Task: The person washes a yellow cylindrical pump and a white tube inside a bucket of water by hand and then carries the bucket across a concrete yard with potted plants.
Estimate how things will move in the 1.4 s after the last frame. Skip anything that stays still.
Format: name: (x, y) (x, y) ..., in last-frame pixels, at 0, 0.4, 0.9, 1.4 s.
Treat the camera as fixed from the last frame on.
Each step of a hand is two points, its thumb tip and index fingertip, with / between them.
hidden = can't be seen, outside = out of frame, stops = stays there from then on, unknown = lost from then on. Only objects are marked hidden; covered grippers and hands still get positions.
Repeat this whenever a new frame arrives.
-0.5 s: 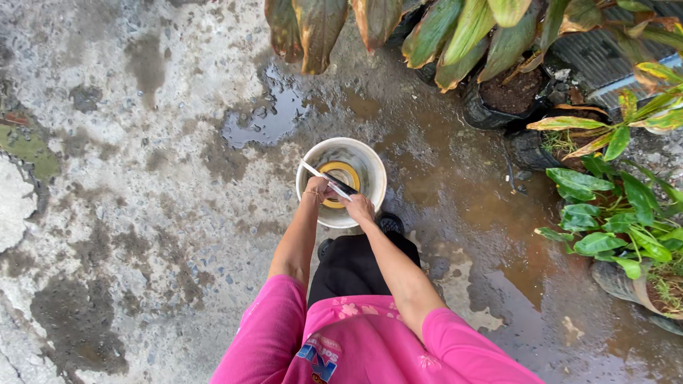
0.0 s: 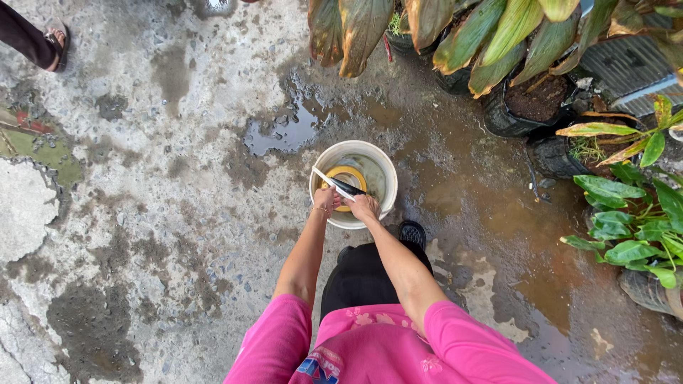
white tube: (332, 183) (325, 182) (325, 183) (349, 184)
left hand: (339, 178)/(340, 181) (335, 186)/(343, 187) (337, 184)/(342, 189) (359, 187)/(361, 191)
right hand: (342, 198)/(350, 198) (341, 197)/(346, 199) (346, 196)/(351, 202) (361, 201)/(365, 206)

